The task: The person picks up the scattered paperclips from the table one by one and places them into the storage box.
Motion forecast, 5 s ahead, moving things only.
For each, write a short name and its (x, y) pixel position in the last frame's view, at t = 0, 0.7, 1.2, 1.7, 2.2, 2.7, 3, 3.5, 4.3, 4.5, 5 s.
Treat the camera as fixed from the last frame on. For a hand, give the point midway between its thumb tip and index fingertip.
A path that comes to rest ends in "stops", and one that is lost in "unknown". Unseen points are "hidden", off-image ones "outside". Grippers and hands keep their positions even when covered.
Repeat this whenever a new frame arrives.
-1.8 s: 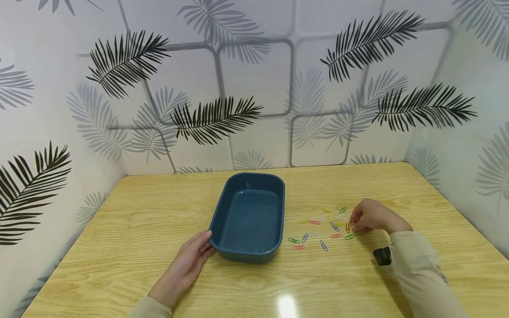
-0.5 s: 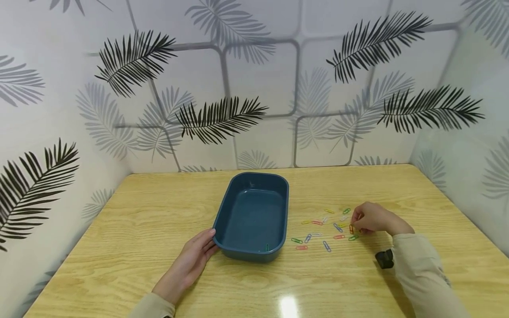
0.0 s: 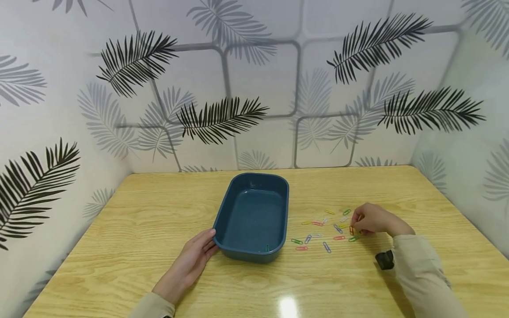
yellow paperclip: (352, 226) (345, 214) (323, 210) (303, 211) (290, 212) (282, 221) (280, 222) (269, 240) stops
right hand: (347, 222) (339, 208) (318, 202) (299, 204) (288, 204) (280, 212) (278, 213) (278, 213) (285, 211) (289, 208) (313, 203)

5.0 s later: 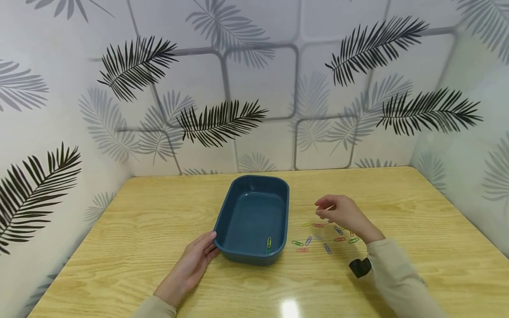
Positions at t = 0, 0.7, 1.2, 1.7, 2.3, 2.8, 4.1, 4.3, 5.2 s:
red paperclip: (352, 233) (352, 233) hidden hidden (348, 219) (345, 220) (333, 214) (330, 212) (303, 207)
right hand: (312, 204) (335, 215) (339, 223) (343, 225) (341, 224) (340, 218) (327, 206) (324, 204) (300, 199)

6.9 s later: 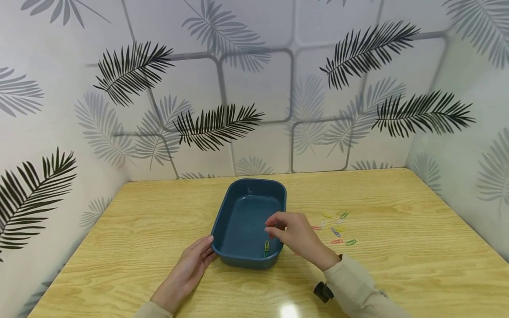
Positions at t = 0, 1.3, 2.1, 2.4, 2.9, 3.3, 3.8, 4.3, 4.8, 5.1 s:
red paperclip: (270, 236) (255, 255) stops
green paperclip: (344, 216) hidden hidden hidden hidden (341, 214) (339, 216) (339, 211) (343, 206) (335, 208)
right hand: (265, 223) (297, 200) (332, 208) (332, 211) (334, 212) (338, 210) (333, 213) (335, 205) (336, 201) (329, 205)

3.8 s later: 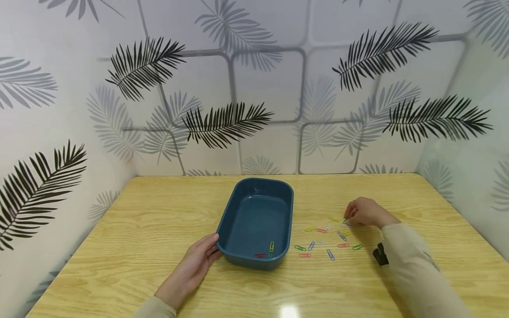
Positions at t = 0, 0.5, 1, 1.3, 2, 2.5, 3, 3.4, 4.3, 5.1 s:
green paperclip: (347, 220) (347, 214) (352, 210) (343, 212) (325, 216) (315, 218) (309, 220) (300, 220) (278, 234) (275, 237)
right hand: (341, 216) (342, 208) (343, 204) (337, 207) (320, 212) (311, 213) (306, 213) (297, 213) (277, 226) (275, 229)

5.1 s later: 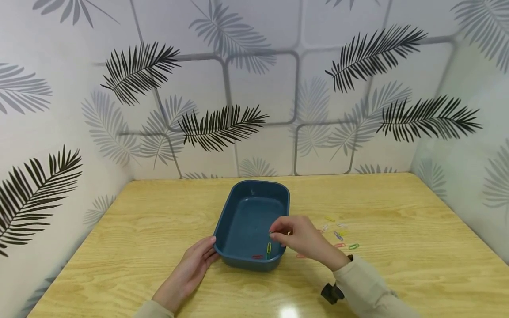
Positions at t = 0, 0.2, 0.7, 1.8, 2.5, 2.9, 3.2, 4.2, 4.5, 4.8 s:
pink paperclip: (321, 231) (321, 231) hidden hidden hidden hidden (309, 226) (292, 223) (289, 225) (284, 229)
right hand: (271, 230) (271, 230) (271, 226) (308, 226) (310, 228) (308, 223) (307, 220) (290, 213) (286, 215) (282, 219)

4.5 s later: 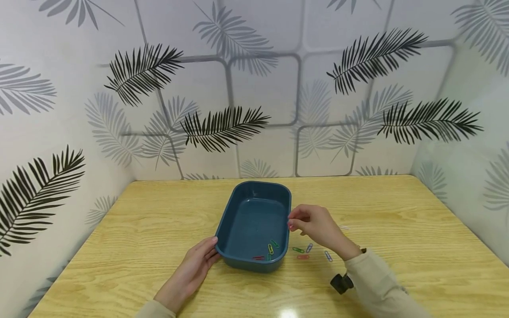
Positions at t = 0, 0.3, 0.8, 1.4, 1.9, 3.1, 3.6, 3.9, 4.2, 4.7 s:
pink paperclip: (290, 226) (286, 230) (279, 236) (275, 240) (274, 241) (267, 257) stops
right hand: (288, 216) (284, 219) (276, 227) (273, 231) (273, 230) (283, 220) (303, 215) (311, 214) (319, 222) (323, 231)

